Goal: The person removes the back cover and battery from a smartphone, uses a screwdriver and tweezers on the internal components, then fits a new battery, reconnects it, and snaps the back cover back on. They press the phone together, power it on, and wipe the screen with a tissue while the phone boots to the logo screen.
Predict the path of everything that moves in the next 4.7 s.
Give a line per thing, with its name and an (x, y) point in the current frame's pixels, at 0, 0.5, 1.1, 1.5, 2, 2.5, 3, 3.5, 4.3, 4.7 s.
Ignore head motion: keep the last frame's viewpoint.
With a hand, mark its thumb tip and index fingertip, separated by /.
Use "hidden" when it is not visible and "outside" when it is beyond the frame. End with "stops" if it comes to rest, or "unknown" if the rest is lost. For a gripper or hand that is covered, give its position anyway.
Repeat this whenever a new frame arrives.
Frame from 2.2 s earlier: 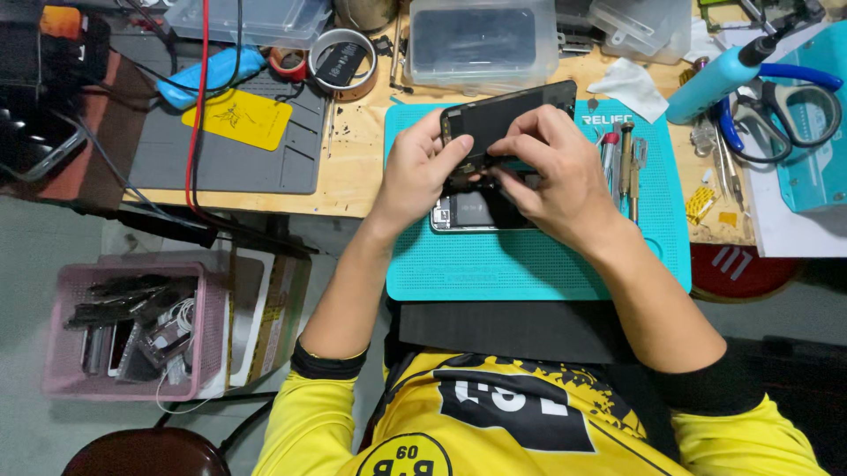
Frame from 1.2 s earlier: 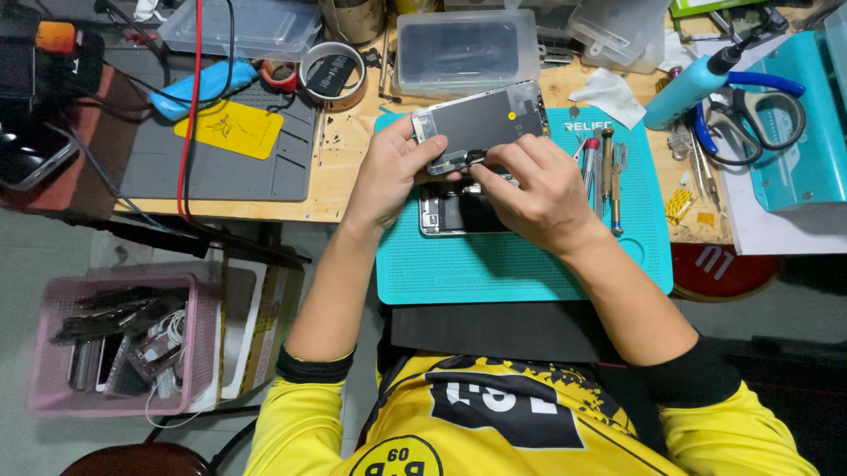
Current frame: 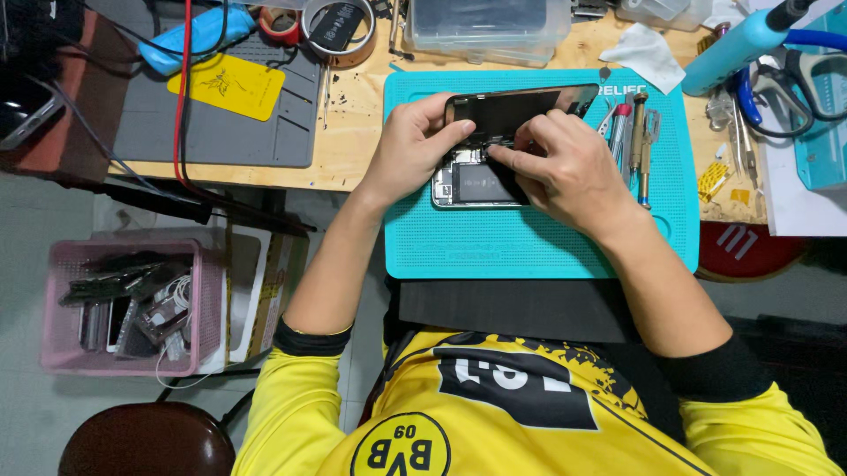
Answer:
left hand: (471, 125)/(478, 115) (464, 128)/(470, 115) (466, 129)/(473, 115) (465, 127)/(472, 116) (464, 134)/(466, 113) (473, 150)/(472, 121) stops
right hand: (521, 172)/(490, 153) (515, 171)/(486, 153) (510, 171)/(484, 152) (507, 173)/(484, 156) (506, 176)/(481, 156) (510, 176)/(482, 155) (509, 174)/(485, 154) (511, 172)/(498, 149) (505, 171)/(489, 155) (503, 174)/(485, 154)

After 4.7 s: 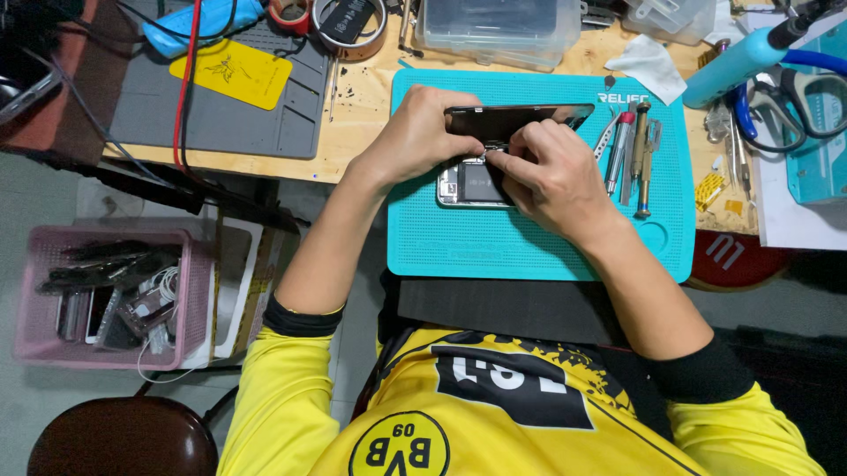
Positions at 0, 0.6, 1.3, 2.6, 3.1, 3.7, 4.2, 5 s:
left hand: (478, 148)/(481, 125) (477, 148)/(479, 124) (480, 146)/(482, 121) (476, 150)/(472, 124) (479, 151)/(478, 122) (478, 137)/(460, 137) (485, 150)/(475, 129) (483, 153)/(476, 131)
right hand: (505, 176)/(489, 156) (504, 176)/(489, 158) (504, 176)/(489, 158) (499, 185)/(497, 173) (530, 160)/(523, 144) (518, 171)/(505, 145) (518, 174)/(506, 153) (508, 180)/(497, 160)

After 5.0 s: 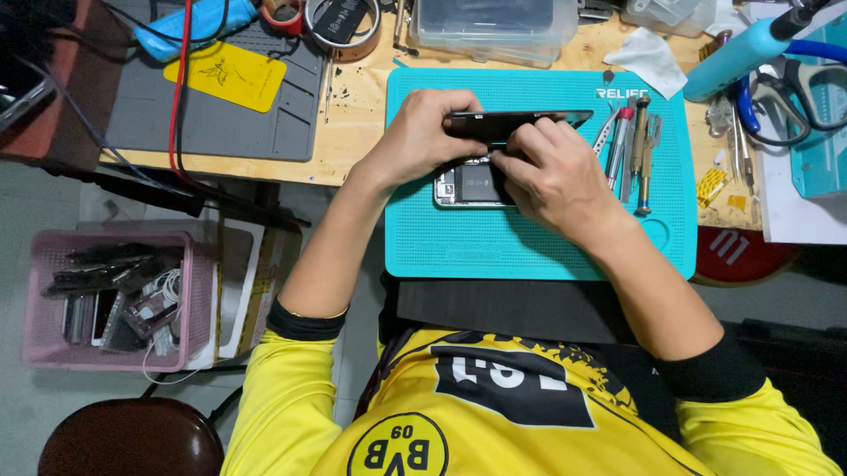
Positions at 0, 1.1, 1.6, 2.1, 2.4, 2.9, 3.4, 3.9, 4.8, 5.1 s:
left hand: (481, 150)/(473, 129) (482, 150)/(474, 131) (479, 147)/(471, 128) (478, 147)/(472, 129) (481, 140)/(469, 127) (480, 135)/(474, 122) (483, 136)/(475, 119) stops

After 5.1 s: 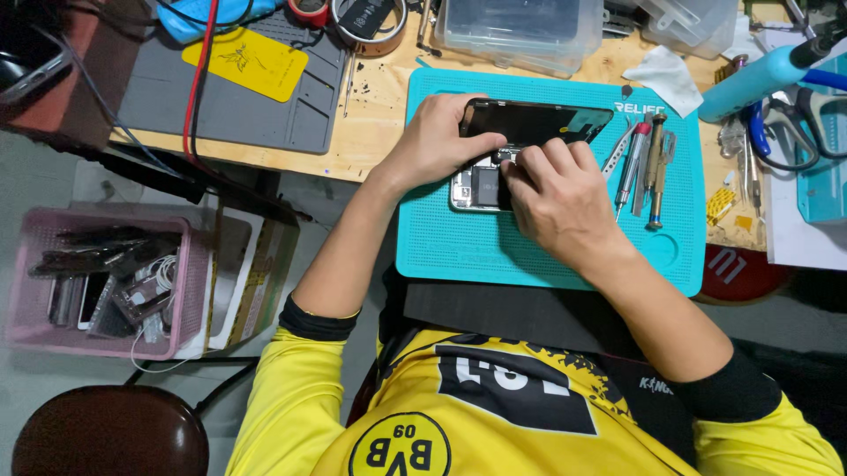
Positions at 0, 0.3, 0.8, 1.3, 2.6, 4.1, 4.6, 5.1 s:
black phone display panel: (535, 123) (534, 123) (534, 123) (529, 133) (527, 140) (516, 157) (508, 180) (509, 181)
left hand: (499, 142)/(493, 123) (500, 142)/(494, 122) (498, 142)/(492, 123) (495, 147)/(492, 131) (490, 150)/(488, 134) (493, 167)/(490, 152) (477, 216)/(492, 155) (478, 221)/(499, 154)
right hand: (514, 187)/(509, 170) (512, 191)/(507, 172) (513, 199)/(508, 180) (513, 187)/(504, 166) (509, 199)/(508, 182) (584, 179)/(596, 144) (561, 219)/(572, 189) (561, 221)/(569, 203)

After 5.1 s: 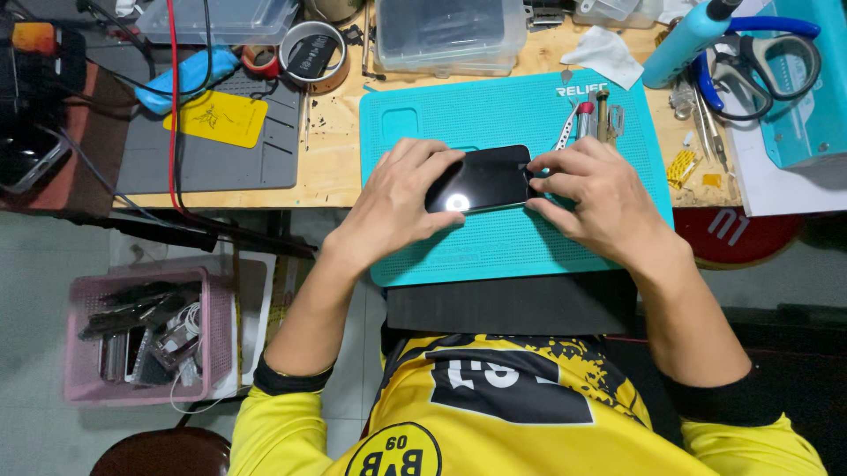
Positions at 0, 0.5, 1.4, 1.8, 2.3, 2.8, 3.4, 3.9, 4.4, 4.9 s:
black phone display panel: (476, 180) (492, 152) (467, 141) (450, 145) (450, 149) (448, 150) (453, 150) (481, 147) stops
silver-edged smartphone body: (476, 185) (494, 158) (468, 143) (452, 147) (452, 151) (450, 151) (454, 152) (482, 150) (485, 147) (489, 152)
white tissue: (603, 54) (603, 54) (603, 54) (603, 54) (603, 54) (603, 54) (596, 51) (587, 35) (483, 132) (458, 102)
left hand: (455, 222)/(460, 156) (492, 192)/(479, 123) (408, 71)/(492, 89) (385, 73)/(470, 87) (386, 76)/(470, 93) (386, 77)/(468, 97) (392, 71)/(476, 96) (424, 65)/(508, 90) (428, 66)/(503, 84) (434, 68)/(486, 89)
right hand: (536, 208)/(540, 189) (566, 158)/(562, 149) (481, 173)/(464, 139) (476, 164)/(456, 161) (501, 135)/(461, 154) (510, 124)/(458, 155) (598, 45)/(609, 7) (593, 30)/(596, 34) (506, 131)/(516, 124) (473, 123)/(472, 112)

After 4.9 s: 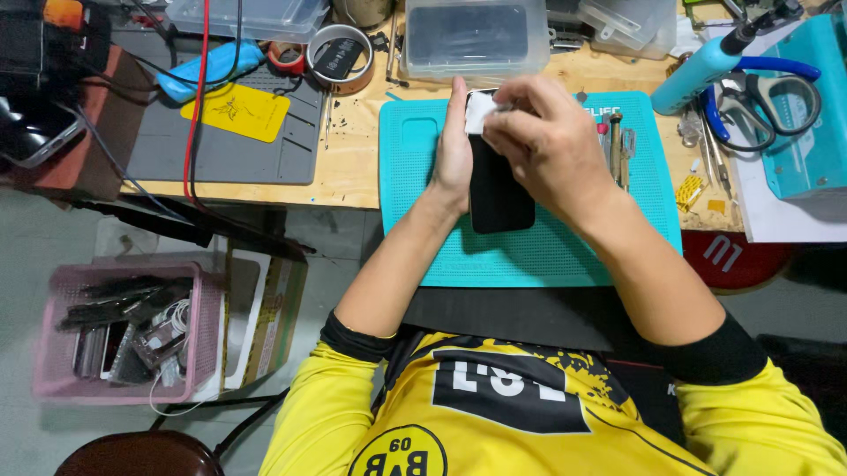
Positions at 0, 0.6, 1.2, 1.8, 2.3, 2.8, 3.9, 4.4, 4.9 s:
black phone display panel: (500, 163) (502, 162) (497, 154) (493, 149) (494, 127) (487, 126) stops
silver-edged smartphone body: (500, 165) (502, 164) (497, 156) (493, 152) (494, 130) (487, 128) stops
white tissue: (480, 112) (517, 90) (611, 103) (611, 103) (611, 103) (607, 87) (478, 162) (485, 165) (475, 130)
left hand: (454, 80)/(504, 104) (462, 81)/(522, 98) (442, 77)/(529, 96) (430, 77)/(521, 88) (432, 80)/(517, 74) (445, 81)/(515, 83) (438, 81)/(511, 81) (435, 86)/(506, 79) (445, 88)/(508, 94)
right hand: (492, 135)/(494, 123) (512, 93)/(516, 84) (628, 77)/(634, 63) (516, 136)/(512, 103) (555, 114)/(542, 90) (613, 73)/(625, 67) (499, 181)/(480, 172) (498, 189)/(481, 177) (480, 165)/(468, 147)

